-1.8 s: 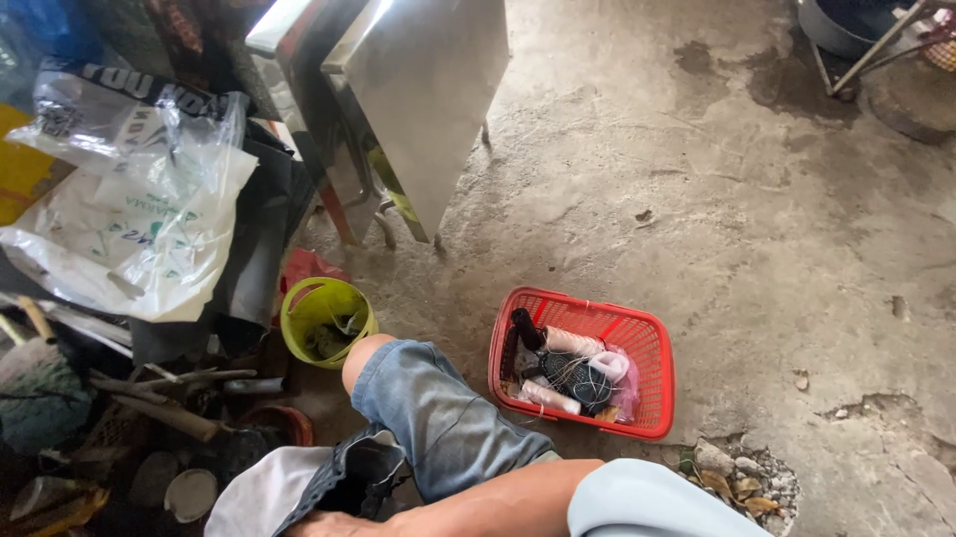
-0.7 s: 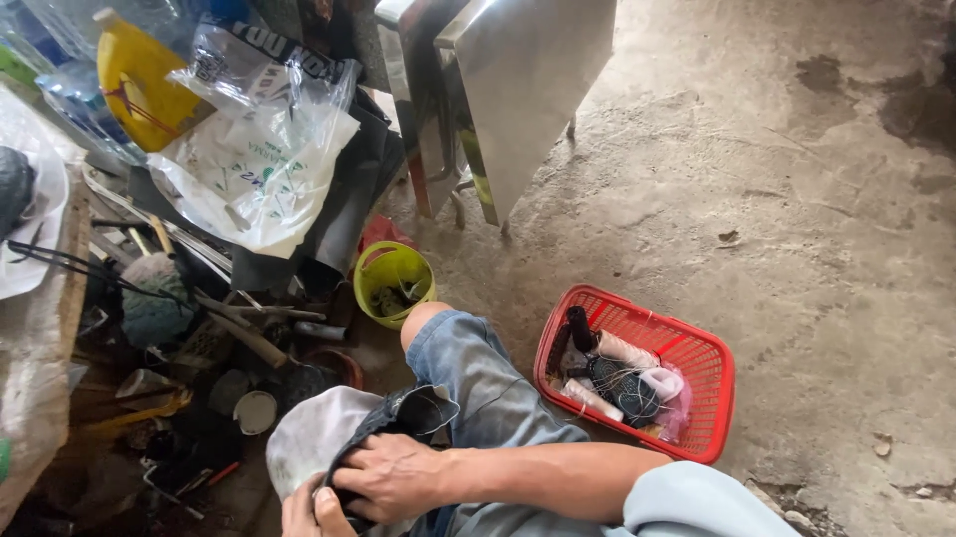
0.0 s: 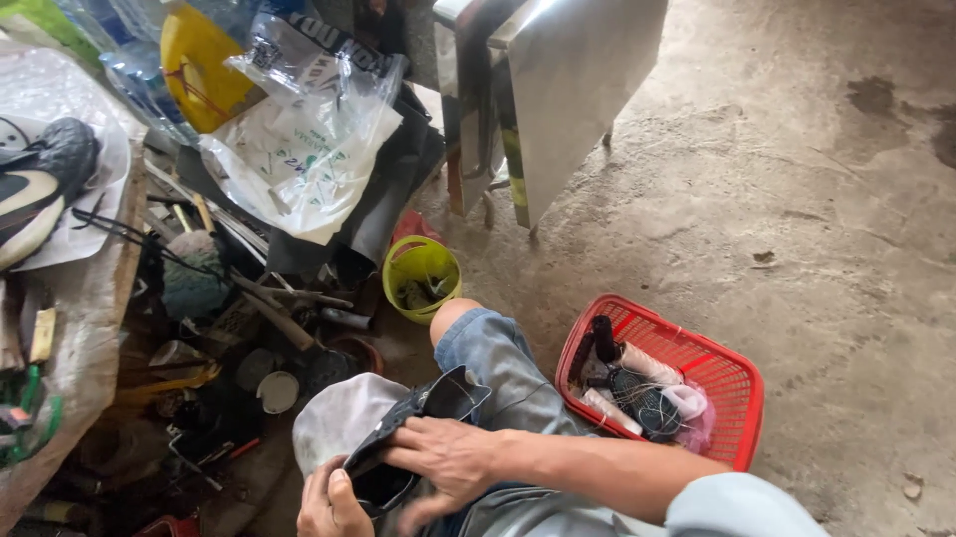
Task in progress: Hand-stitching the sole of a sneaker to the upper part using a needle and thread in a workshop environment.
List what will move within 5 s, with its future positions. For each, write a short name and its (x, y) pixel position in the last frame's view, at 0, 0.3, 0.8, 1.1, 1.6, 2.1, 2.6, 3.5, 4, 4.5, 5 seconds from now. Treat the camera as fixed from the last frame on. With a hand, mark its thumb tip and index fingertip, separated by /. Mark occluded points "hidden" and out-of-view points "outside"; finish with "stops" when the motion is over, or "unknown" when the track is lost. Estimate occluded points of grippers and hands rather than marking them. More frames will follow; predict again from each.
black sneaker with white swoosh: (406, 436) (397, 442) (372, 449) (370, 438) (370, 439) (381, 424) (378, 433) (393, 410) (402, 408) (408, 410) (398, 415)
left hand: (336, 477)/(356, 464) (341, 502)/(349, 472) (333, 496)/(325, 470) (334, 472)/(334, 468) (332, 469)/(337, 462) (341, 460)/(343, 455) (355, 466)/(348, 459) (375, 424)/(367, 432) (377, 426)/(365, 429) (381, 440)/(367, 434) (366, 440)/(363, 433)
right hand: (410, 533)/(382, 461) (390, 457)/(374, 452) (359, 482)/(343, 471) (372, 477)/(368, 469) (370, 467)/(356, 456) (378, 455)/(379, 453) (413, 486)/(392, 450) (398, 427)/(401, 422) (398, 430)/(397, 424) (409, 427)/(406, 423) (407, 425)/(405, 430)

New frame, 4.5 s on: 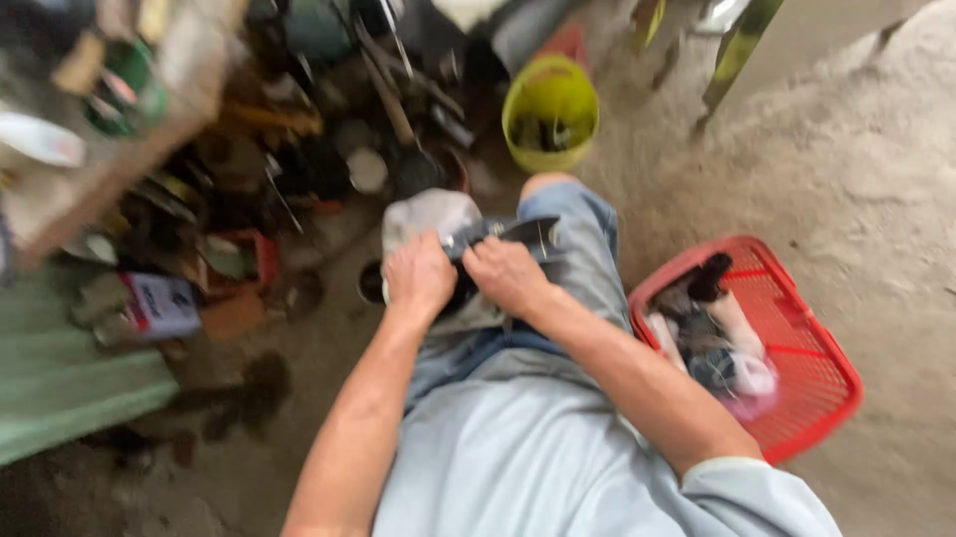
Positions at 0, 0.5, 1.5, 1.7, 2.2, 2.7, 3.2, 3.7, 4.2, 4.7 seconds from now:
left hand: (442, 265)/(432, 253) (429, 259)/(429, 251) (427, 263)/(425, 254) (427, 266)/(427, 257) (435, 264)/(431, 256) (428, 264)/(419, 260) (427, 264)/(428, 262) (443, 284)/(429, 258) (423, 280)/(425, 257) (407, 262)/(419, 258)
right hand: (472, 267)/(471, 261) (472, 265)/(468, 268) (463, 276)/(461, 271) (460, 267)/(461, 270) (473, 278)/(474, 286) (440, 275)/(440, 265) (448, 279)/(447, 284) (452, 284)/(451, 286) (427, 291)/(425, 293) (437, 288)/(431, 291)

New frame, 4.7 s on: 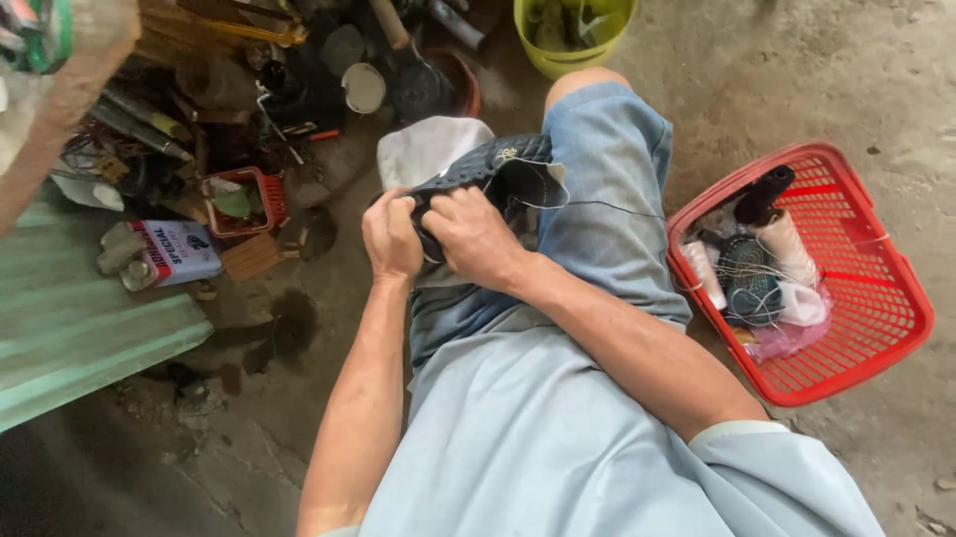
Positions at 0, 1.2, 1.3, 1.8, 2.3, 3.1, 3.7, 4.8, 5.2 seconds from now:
left hand: (406, 199)/(421, 193) (409, 226)/(413, 196) (404, 225)/(412, 195) (406, 218)/(416, 199) (400, 205)/(419, 202) (400, 207)/(419, 204) (404, 206)/(420, 196) (407, 217)/(427, 205) (404, 205)/(409, 187)
right hand: (441, 228)/(435, 231) (445, 239)/(429, 227) (445, 241)/(428, 226) (416, 240)/(419, 247) (429, 238)/(417, 222) (432, 247)/(429, 242) (434, 246)/(422, 230) (439, 250)/(434, 244) (492, 255)/(482, 259)

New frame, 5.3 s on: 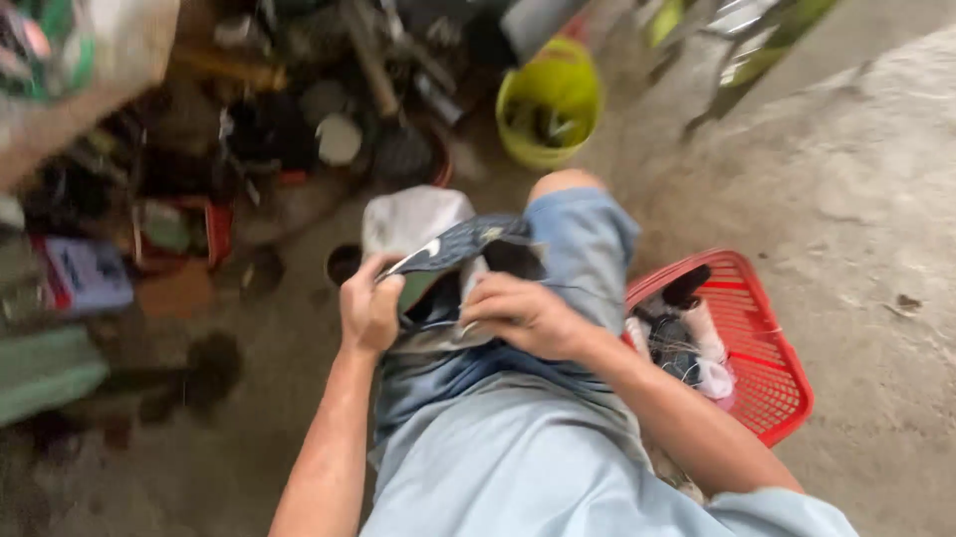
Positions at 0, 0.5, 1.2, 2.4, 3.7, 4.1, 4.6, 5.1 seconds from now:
black sneaker with white swoosh: (451, 268) (432, 254) (392, 296) (443, 328) (451, 329) (474, 331) (491, 323) (476, 289)
left hand: (398, 277)/(410, 259) (409, 264)/(397, 247) (365, 335)/(361, 241) (405, 287)/(439, 256) (414, 286)/(459, 287) (472, 267)/(501, 287) (464, 313)/(478, 275) (417, 290)/(434, 271)
right hand: (472, 327)/(459, 322) (489, 300)/(471, 291) (423, 310)/(391, 288) (449, 374)/(452, 363) (458, 414)/(466, 397) (446, 382)/(491, 382) (501, 321)/(484, 336) (465, 317)/(451, 303)

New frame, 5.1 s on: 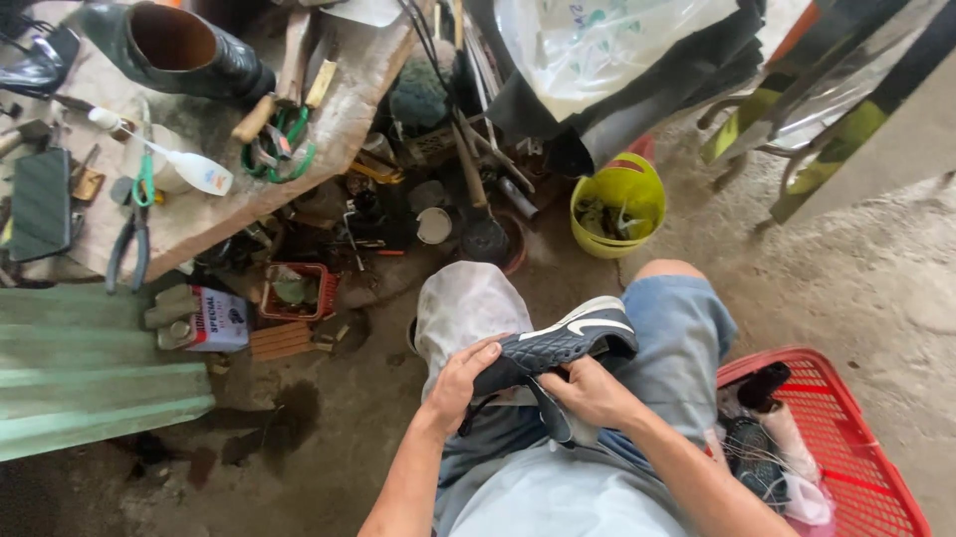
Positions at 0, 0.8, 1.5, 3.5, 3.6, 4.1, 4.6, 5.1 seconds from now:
black sneaker with white swoosh: (550, 351) (550, 351) (543, 342) (557, 330) (553, 331) stops
left hand: (501, 340)/(514, 330) (506, 335)/(519, 334) (516, 371)/(493, 330) (497, 343)/(490, 323) (495, 348)/(491, 324) (486, 326)/(495, 334) (492, 323)/(507, 335) (501, 319)/(521, 344)
right hand: (537, 379)/(525, 366) (544, 361)/(534, 369) (533, 363)/(522, 354) (525, 356)/(510, 350) (522, 353)/(504, 349) (519, 356)/(506, 354) (513, 355)/(500, 353) (524, 365)/(517, 367)

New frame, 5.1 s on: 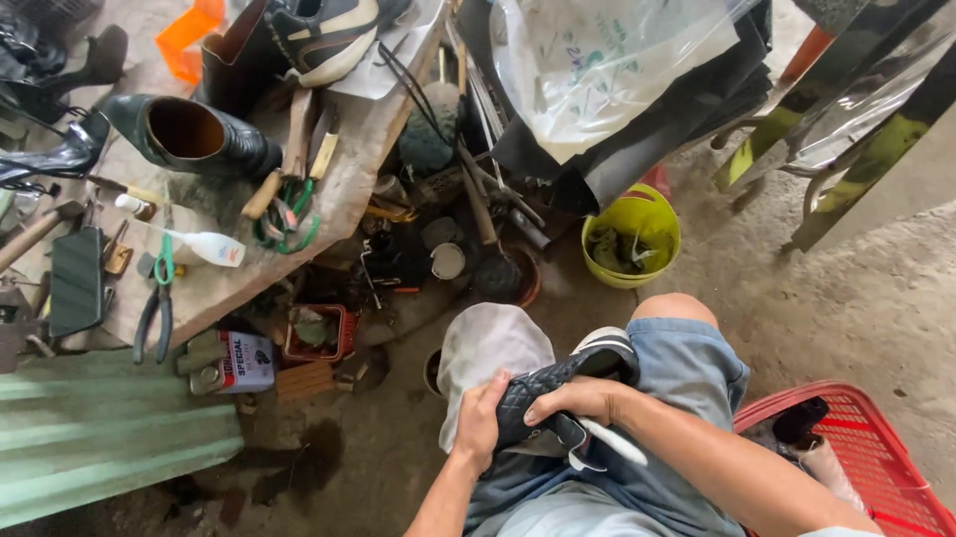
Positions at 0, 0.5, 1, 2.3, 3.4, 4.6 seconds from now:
left hand: (505, 370)/(526, 395) (485, 386)/(494, 380) (474, 379)/(474, 387) (506, 369)/(521, 389) (509, 375)/(524, 391) (507, 383)/(527, 385)
right hand: (529, 418)/(523, 418) (514, 420)/(501, 427) (515, 417)/(499, 416) (500, 432)/(497, 420) (600, 482)/(565, 436) (516, 432)/(503, 409)

